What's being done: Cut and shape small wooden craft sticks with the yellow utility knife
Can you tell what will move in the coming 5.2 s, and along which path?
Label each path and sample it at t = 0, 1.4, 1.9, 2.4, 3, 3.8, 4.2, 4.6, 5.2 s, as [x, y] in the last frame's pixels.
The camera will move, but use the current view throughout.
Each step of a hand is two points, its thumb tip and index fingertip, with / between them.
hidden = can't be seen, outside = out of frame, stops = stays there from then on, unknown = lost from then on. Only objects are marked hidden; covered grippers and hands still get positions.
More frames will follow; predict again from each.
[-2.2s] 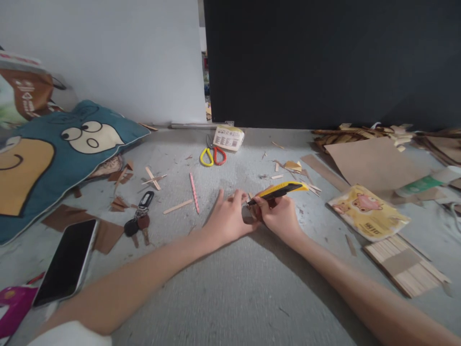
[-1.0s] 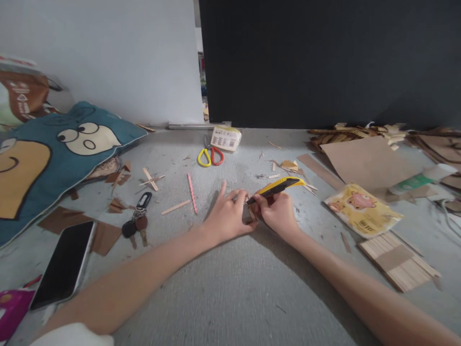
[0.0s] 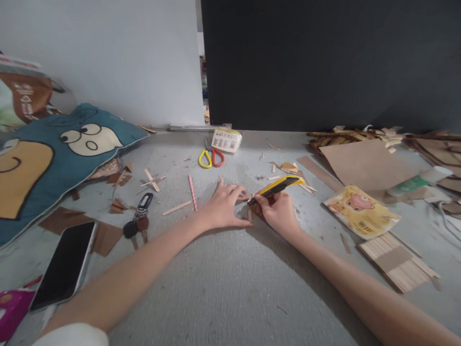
yellow utility knife: [277, 186] [287, 203] [286, 203] [285, 197] [290, 192] [284, 200] [283, 193] [288, 191] [282, 201]
right hand: [254, 194]/[256, 205] [258, 196]/[260, 204] [258, 196]/[259, 204] [258, 192]/[263, 203] [263, 187]/[266, 198] [258, 193]/[263, 204] [258, 190]/[264, 201] [262, 187]/[266, 199] [257, 194]/[260, 204]

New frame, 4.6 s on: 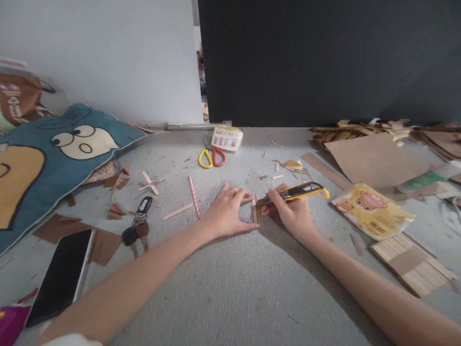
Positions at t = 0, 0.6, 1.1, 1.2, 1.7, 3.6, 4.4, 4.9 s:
yellow utility knife: [295, 192] [289, 203] [298, 190] [299, 191] [299, 191] [273, 208] [271, 226] [274, 222]
wooden craft stick: [256, 210] [256, 211] [257, 211] [257, 210] [257, 209] hidden [246, 199] [248, 201]
left hand: [259, 229]/[253, 202] [260, 229]/[254, 202] [259, 229]/[254, 200] [258, 228]/[254, 197] [256, 220]/[250, 191] [217, 250]/[219, 245] [234, 186]/[233, 211] [247, 199]/[237, 222]
right hand: [267, 188]/[271, 200] [262, 195]/[264, 205] [269, 186]/[272, 197] [271, 185]/[274, 195] [270, 185]/[272, 196] [253, 196]/[253, 201] [254, 205]/[253, 207] [260, 200]/[251, 198]

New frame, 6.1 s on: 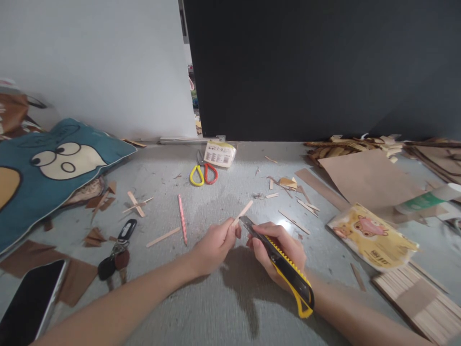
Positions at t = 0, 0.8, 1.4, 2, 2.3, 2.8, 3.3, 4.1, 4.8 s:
yellow utility knife: [282, 266] [279, 261] [286, 250] [285, 245] [283, 262] [282, 260] [287, 247] [262, 266] [256, 262]
left hand: [237, 224]/[236, 241] [235, 217]/[234, 240] [237, 217]/[236, 238] [237, 217]/[238, 236] [236, 217]/[237, 238] [236, 219]/[234, 239] [236, 217]/[236, 237] [242, 229]/[238, 244] [245, 236]/[247, 243]
right hand: [252, 241]/[254, 234] [244, 235]/[251, 236] [254, 226]/[255, 234] [255, 223]/[256, 231] [254, 234]/[254, 236] [252, 233]/[252, 236] [255, 228]/[254, 229] [247, 230]/[243, 229] [246, 231]/[243, 236]

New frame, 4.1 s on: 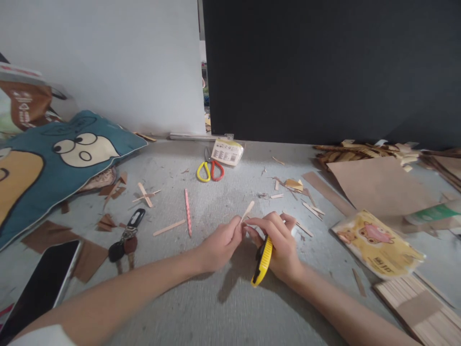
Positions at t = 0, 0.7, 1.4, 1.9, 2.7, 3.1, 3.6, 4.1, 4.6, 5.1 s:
yellow utility knife: [263, 260] [257, 257] [254, 254] [259, 259] [255, 234] [261, 241] [256, 229] [290, 256] [279, 259] [283, 259]
wooden craft stick: [247, 211] [249, 213] [249, 213] [237, 206] [233, 201] [234, 201] [231, 199] [238, 205] [247, 209] [247, 209]
left hand: [245, 224]/[240, 239] [248, 231]/[248, 239] [249, 231]/[247, 241] [240, 215]/[240, 231] [239, 211]/[239, 222] [239, 211]/[240, 223] [238, 208]/[239, 220] [240, 214]/[240, 227] [243, 219]/[241, 236] [243, 219]/[243, 236]
right hand: [250, 226]/[246, 225] [249, 227]/[246, 231] [246, 225]/[245, 231] [250, 227]/[247, 232] [252, 218]/[252, 221] [254, 219]/[252, 220] [260, 221]/[256, 219] [266, 228]/[256, 219] [255, 233]/[250, 224] [256, 229]/[249, 226]

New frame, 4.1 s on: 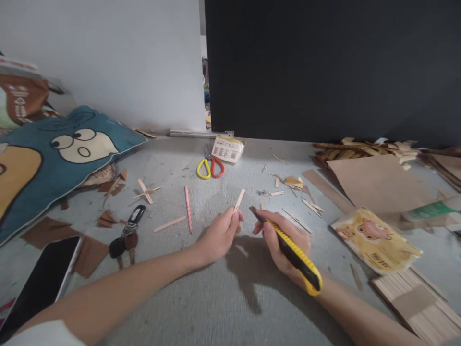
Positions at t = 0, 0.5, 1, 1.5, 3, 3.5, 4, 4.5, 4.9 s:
yellow utility knife: [290, 251] [279, 254] [283, 254] [284, 254] [266, 266] [290, 255] [296, 244] stops
wooden craft stick: [238, 202] [247, 205] [248, 205] [247, 204] [244, 206] [248, 209] [249, 211] [246, 207] [245, 206]
left hand: [240, 211]/[240, 224] [243, 216]/[241, 232] [244, 216]/[243, 232] [243, 211]/[243, 230] [242, 212]/[236, 229] [244, 215]/[239, 232] [246, 215]/[239, 234] [243, 212]/[237, 229] [243, 212]/[240, 229]
right hand: [266, 224]/[256, 216] [255, 229]/[250, 220] [256, 226]/[250, 222] [256, 222]/[252, 220] [245, 235]/[245, 235] [259, 224]/[259, 229] [261, 218]/[260, 226] [259, 216]/[258, 222] [264, 217]/[262, 220]

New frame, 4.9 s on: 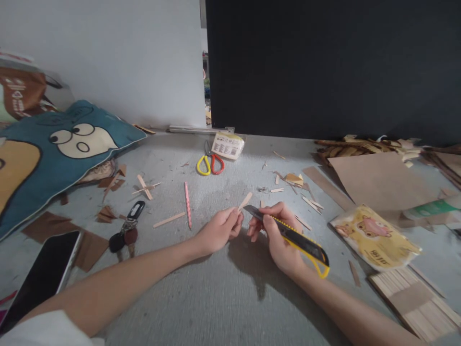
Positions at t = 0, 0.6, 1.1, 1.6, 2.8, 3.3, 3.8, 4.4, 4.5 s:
yellow utility knife: [292, 238] [283, 256] [287, 249] [290, 236] [287, 246] [284, 251] [277, 257] [275, 264] [275, 262]
right hand: [263, 214]/[261, 216] [254, 226]/[254, 225] [257, 220]/[256, 224] [259, 214]/[258, 219] [259, 219]/[258, 221] [257, 221]/[255, 222] [252, 227]/[250, 225] stops

